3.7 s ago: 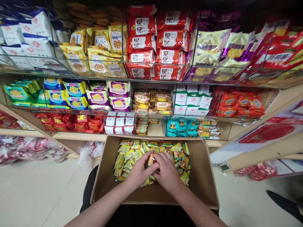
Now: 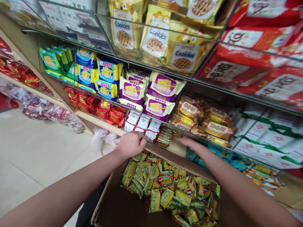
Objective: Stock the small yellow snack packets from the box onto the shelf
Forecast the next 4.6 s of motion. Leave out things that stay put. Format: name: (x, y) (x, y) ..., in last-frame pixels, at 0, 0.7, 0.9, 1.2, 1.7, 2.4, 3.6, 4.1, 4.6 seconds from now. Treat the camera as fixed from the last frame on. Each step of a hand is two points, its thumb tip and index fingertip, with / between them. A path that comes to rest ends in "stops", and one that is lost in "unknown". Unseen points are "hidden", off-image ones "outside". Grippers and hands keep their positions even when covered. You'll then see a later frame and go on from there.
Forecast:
small yellow snack packet: hidden hidden (194, 207) outside outside (215, 223) hidden hidden hidden
left hand: (144, 138)/(141, 143) (158, 157)/(164, 152) (190, 210)/(200, 192) (222, 216)/(215, 211) (211, 207)/(198, 204) (213, 218)/(206, 206) (157, 143)/(154, 144) (157, 141)/(156, 139) (155, 138)/(154, 137)
right hand: (176, 133)/(177, 131) (187, 200)/(180, 193) (196, 214)/(192, 197) outside/(229, 220) (238, 226)/outside outside unknown

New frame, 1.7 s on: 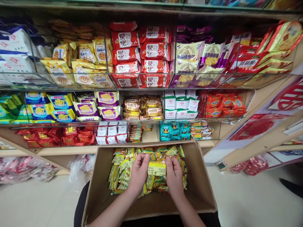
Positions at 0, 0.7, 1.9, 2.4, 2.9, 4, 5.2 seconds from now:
small yellow snack packet: hidden hidden hidden hidden hidden (160, 168) (157, 173)
left hand: (149, 155)/(147, 160) (153, 161)/(153, 160) (121, 140)/(121, 143) (121, 140)/(122, 140) (119, 138)/(120, 139) (155, 164)/(155, 166) (148, 161)/(147, 169)
right hand: (168, 159)/(167, 166) (156, 181)/(156, 183) unknown

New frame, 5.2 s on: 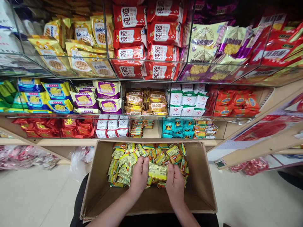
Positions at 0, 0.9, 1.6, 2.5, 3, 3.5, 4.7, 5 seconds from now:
small yellow snack packet: (158, 172) (151, 184) (153, 175) (148, 129) hidden hidden hidden hidden
small yellow snack packet: hidden hidden hidden hidden hidden hidden (157, 181) (159, 174)
left hand: (149, 159)/(147, 167) (155, 170)/(154, 157) (150, 171)/(153, 158) (119, 132)/(117, 136) (116, 131)/(116, 134) (116, 130)/(116, 133) (156, 167)/(156, 169) (154, 166)/(153, 164)
right hand: (170, 166)/(168, 174) (156, 182)/(155, 172) (158, 174)/(158, 165) (152, 131)/(151, 128) unknown

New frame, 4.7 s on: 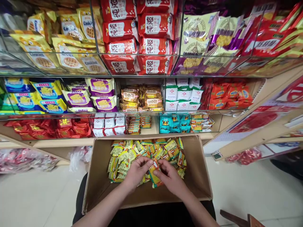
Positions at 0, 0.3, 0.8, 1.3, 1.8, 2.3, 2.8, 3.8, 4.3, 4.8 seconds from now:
small yellow snack packet: (155, 175) (157, 168) (155, 171) (152, 175) (149, 131) hidden hidden hidden hidden hidden
left hand: (154, 161)/(153, 163) (151, 161)/(150, 159) (147, 162)/(147, 169) (145, 165)/(148, 167) (117, 130)/(115, 133) (113, 128)/(113, 132) (113, 128)/(112, 132) (114, 138)/(118, 132) (151, 159)/(151, 160) (142, 155)/(142, 163)
right hand: (155, 172)/(155, 166) (165, 159)/(164, 163) (166, 160)/(165, 168) (160, 167)/(157, 166) (154, 135)/(152, 131) unknown

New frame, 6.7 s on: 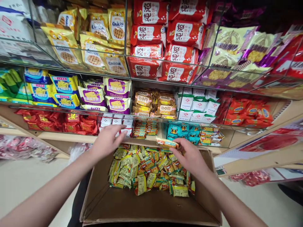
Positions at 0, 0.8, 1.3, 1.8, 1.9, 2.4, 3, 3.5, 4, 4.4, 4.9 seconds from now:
small yellow snack packet: (180, 190) (180, 190) (180, 190) (175, 186) (174, 185) (168, 178) (161, 180) (166, 163) (182, 163) (178, 164) (167, 175)
left hand: (129, 136)/(129, 132) (121, 131)/(121, 132) (121, 131)/(121, 132) (121, 133)/(121, 134) (121, 133)/(121, 134) (150, 172)/(151, 155) (156, 170)/(155, 177) (158, 147)/(158, 152) (180, 156)/(172, 137) (177, 156)/(170, 138) (162, 182)/(170, 173)
right hand: (171, 150)/(171, 146) (154, 137)/(155, 135) (154, 136)/(156, 134) (179, 187)/(172, 184) (179, 186)/(173, 185) (173, 178)/(173, 174) (173, 168)/(169, 175) (184, 159)/(178, 165) (195, 179)/(198, 165) (184, 175)/(185, 167) (170, 179)/(167, 165)

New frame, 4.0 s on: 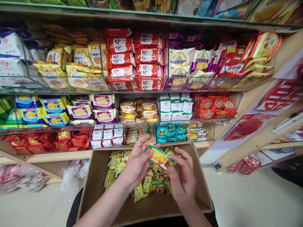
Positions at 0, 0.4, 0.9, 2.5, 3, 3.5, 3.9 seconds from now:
small yellow snack packet: (161, 157) (160, 160) (154, 171) hidden hidden hidden hidden
small yellow snack packet: hidden hidden hidden hidden hidden (168, 172) (160, 172)
left hand: (155, 150)/(150, 136) (154, 150)/(150, 138) (148, 178)/(155, 169) unknown
right hand: (169, 166)/(170, 155) (163, 166)/(166, 161) (155, 174)/(152, 163) (152, 166)/(151, 165) (182, 175)/(172, 164) (171, 176)/(173, 157) (167, 163)/(167, 172)

